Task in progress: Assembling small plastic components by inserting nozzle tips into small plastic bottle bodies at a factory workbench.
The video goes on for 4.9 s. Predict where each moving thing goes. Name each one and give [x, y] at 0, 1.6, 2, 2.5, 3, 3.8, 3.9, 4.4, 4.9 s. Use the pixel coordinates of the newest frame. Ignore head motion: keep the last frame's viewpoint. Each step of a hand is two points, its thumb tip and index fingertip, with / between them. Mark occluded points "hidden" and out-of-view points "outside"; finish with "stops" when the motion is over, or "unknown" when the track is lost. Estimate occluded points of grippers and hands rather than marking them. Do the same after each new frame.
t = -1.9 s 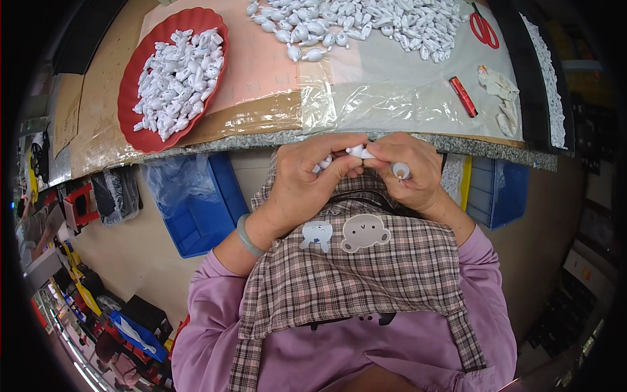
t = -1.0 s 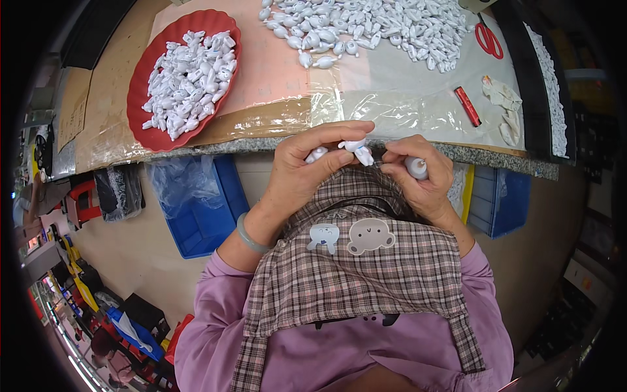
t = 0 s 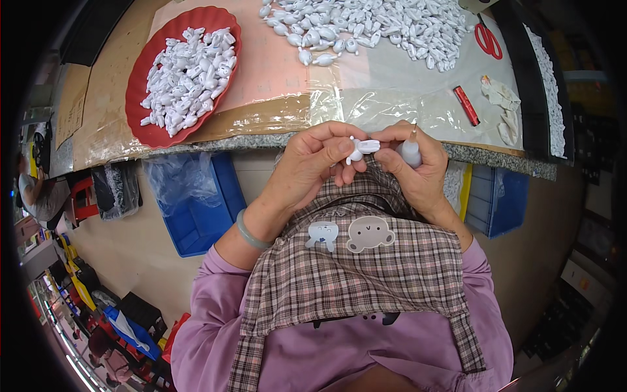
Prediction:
translucent glue bottle with needle tip: [410, 153] [415, 148] [410, 150] [414, 148] [416, 134] [441, 140] [439, 141] [437, 141] [434, 142]
white plastic body with fitted tip: [362, 148] [230, 76] hidden hidden hidden hidden hidden hidden hidden
small white plastic bottle body: [305, 57] [305, 57] [305, 57] [299, 58] [341, 108] [356, 132] [356, 132] [357, 134] [358, 138]
left hand: [346, 138]/[364, 135] [240, 85]/[257, 67] [272, 64]/[279, 48] [301, 65]/[302, 49] [327, 98]/[344, 88] [344, 133]/[357, 107] [344, 134]/[358, 108] [347, 136]/[360, 112] [348, 139]/[361, 116]
right hand: [376, 151]/[376, 136] [388, 142]/[386, 128] [382, 148]/[383, 136] [387, 147]/[388, 127] [407, 135]/[407, 116] [448, 140]/[451, 100] [446, 142]/[450, 101] [441, 142]/[444, 103] [438, 144]/[439, 106]

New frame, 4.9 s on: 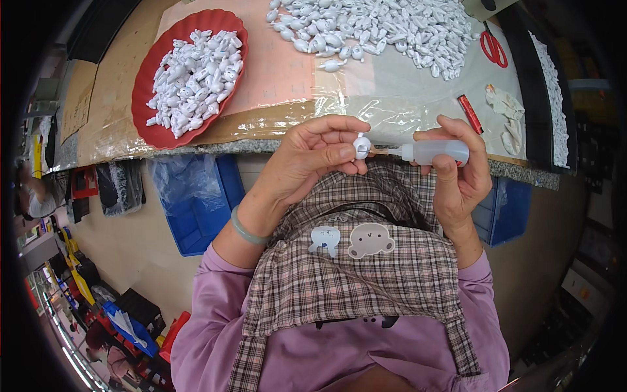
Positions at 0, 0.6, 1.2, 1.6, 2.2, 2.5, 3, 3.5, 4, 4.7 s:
translucent glue bottle with needle tip: [436, 152] [436, 158] [430, 164] [428, 158] [435, 117] [426, 96] [384, 55] [400, 69] [419, 123] [403, 164]
small white plastic bottle body: [362, 146] [362, 150] [355, 144] [351, 141] [346, 136] [344, 137] [337, 136] [344, 135] [336, 136] [352, 153]
small white nozzle tip: hidden hidden hidden hidden hidden hidden hidden hidden [378, 125] [363, 155]
left hand: [352, 147]/[365, 124] [355, 151]/[360, 133] [351, 146]/[349, 131] [348, 143]/[345, 129] [341, 139]/[349, 125] [339, 140]/[347, 123] [332, 140]/[343, 124] [338, 139]/[349, 121] [330, 141]/[343, 125] [351, 162]/[357, 140]
right hand: [440, 154]/[442, 116] [429, 164]/[444, 126] [420, 175]/[439, 135] [421, 165]/[436, 127] [424, 119]/[430, 96] [403, 96]/[406, 80] [381, 56]/[382, 45] [393, 67]/[394, 58] [387, 121]/[384, 115] [370, 159]/[368, 151]

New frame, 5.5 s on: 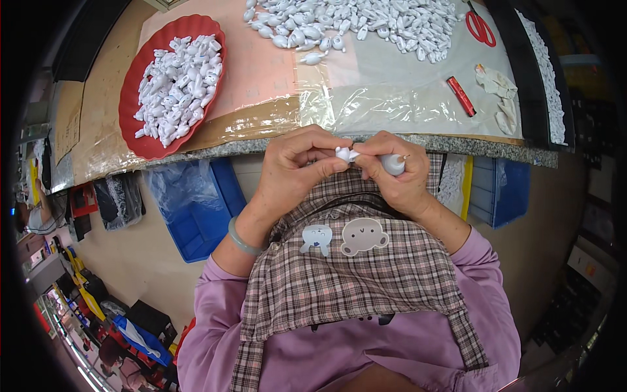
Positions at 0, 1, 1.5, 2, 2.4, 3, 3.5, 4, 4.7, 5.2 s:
translucent glue bottle with needle tip: [393, 164] [390, 149] [414, 134] [412, 133] [417, 125] [441, 121] [438, 129] [431, 132] [430, 144] [420, 152]
small white plastic bottle body: [344, 154] [338, 149] [299, 67] [289, 78] [315, 129] [327, 147] [320, 159] stops
small white plastic bottle body: [312, 58] [312, 58] [312, 58] [313, 60] [332, 109] [342, 124] [349, 134] [349, 137] [352, 141] [345, 135]
left hand: [343, 163]/[348, 141] [334, 147]/[343, 141] [319, 67]/[313, 58] [316, 74]/[312, 69] [318, 104]/[341, 96] [335, 123]/[352, 108] [338, 132]/[356, 118] [338, 136]/[357, 119] [341, 140]/[351, 128] [337, 136]/[342, 122]
right hand: [359, 156]/[358, 149] [353, 149]/[353, 142] [386, 127]/[380, 119] [388, 130]/[385, 109] [410, 126]/[409, 104] [448, 120]/[443, 82] [454, 133]/[445, 84] [441, 137]/[435, 89] [428, 156]/[441, 107] [412, 170]/[435, 117]

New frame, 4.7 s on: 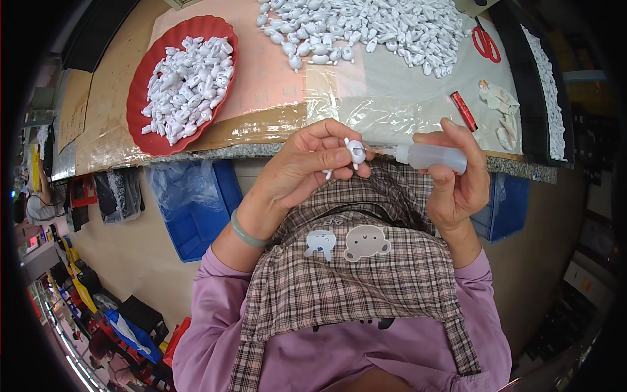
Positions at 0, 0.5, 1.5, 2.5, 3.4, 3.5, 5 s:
translucent glue bottle with needle tip: [432, 158] [423, 164] [448, 111] [441, 81] [402, 146] [402, 147] [400, 179]
small white plastic bottle body: [327, 172] [326, 169] [322, 162] hidden [317, 151] [317, 150] [325, 170]
small white plastic bottle body: [357, 151] [351, 145] [346, 136] hidden [353, 143] [353, 144] [357, 155]
small white nozzle tip: hidden hidden hidden [420, 84] [370, 144] [369, 144] [367, 160]
left hand: [347, 150]/[356, 138] [343, 145]/[348, 132] [336, 139]/[347, 124] unknown
right hand: [430, 169]/[444, 122] [414, 182]/[438, 132] [445, 112]/[447, 93] [434, 82]/[430, 72] [381, 148]/[382, 140] [380, 147]/[381, 140] [370, 165]/[376, 153]

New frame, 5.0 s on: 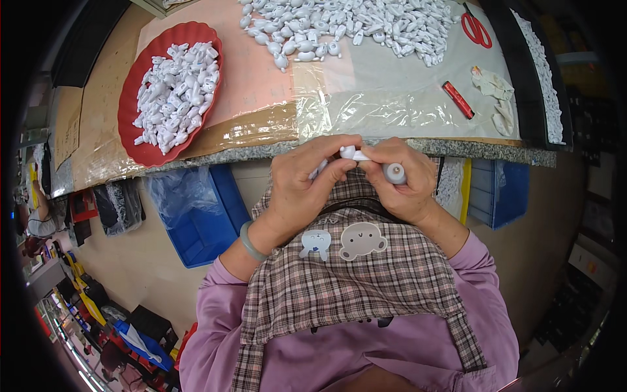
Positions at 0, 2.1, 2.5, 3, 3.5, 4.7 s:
translucent glue bottle with needle tip: [395, 173] [387, 165] [395, 150] [399, 151] [401, 152] [433, 139]
small white plastic bottle body: [317, 170] [314, 168] [289, 151] hidden hidden hidden
small white plastic bottle body: [348, 152] [340, 150] [313, 125] hidden hidden hidden
small white plastic bottle body: [281, 62] [281, 62] [281, 62] [281, 62] hidden [337, 136]
small white nozzle tip: [360, 156] [353, 152] [329, 127] hidden hidden hidden
left hand: [350, 164]/[355, 139] [345, 159]/[346, 137] [321, 140]/[319, 111] [184, 88]/[180, 68] [289, 66]/[280, 48] [325, 139]/[341, 117]
right hand: [363, 161]/[368, 149] [357, 155]/[361, 149] [368, 145]/[367, 131] [374, 145]/[371, 135] [375, 148]/[373, 139] [440, 139]/[441, 97]

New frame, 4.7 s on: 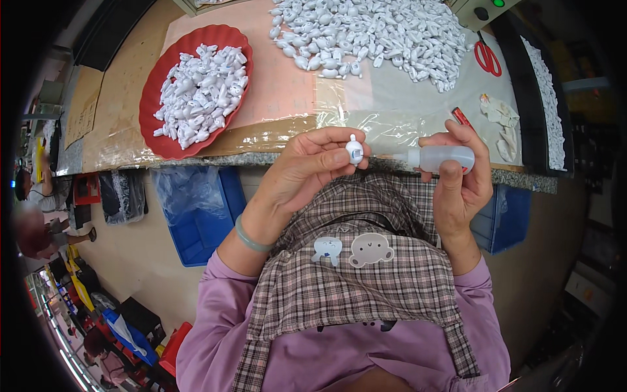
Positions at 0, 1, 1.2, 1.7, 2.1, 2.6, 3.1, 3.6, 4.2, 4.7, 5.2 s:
translucent glue bottle with needle tip: [441, 159] [430, 162] [431, 163] [425, 171] [421, 174] [419, 173] [440, 142] [445, 105] [444, 86] [424, 147] [411, 164]
small white nozzle tip: hidden hidden hidden hidden hidden hidden hidden hidden hidden [387, 146] [373, 158]
left hand: [345, 152]/[359, 133] [346, 156]/[363, 142] [347, 158]/[364, 146] [349, 158]/[355, 148] [352, 156]/[351, 142] [351, 156]/[349, 141] [344, 150]/[349, 133] [337, 146]/[347, 130] [337, 146]/[347, 133] [351, 154]/[362, 139] [353, 160]/[360, 144]
right hand: [447, 159]/[450, 122] [435, 161]/[437, 128] [435, 162]/[438, 131] [413, 177]/[434, 144] [404, 182]/[429, 150] [404, 182]/[427, 150] [425, 146]/[441, 122] [426, 104]/[431, 89] [428, 85]/[430, 75] [395, 148]/[393, 140] [381, 159]/[382, 153]

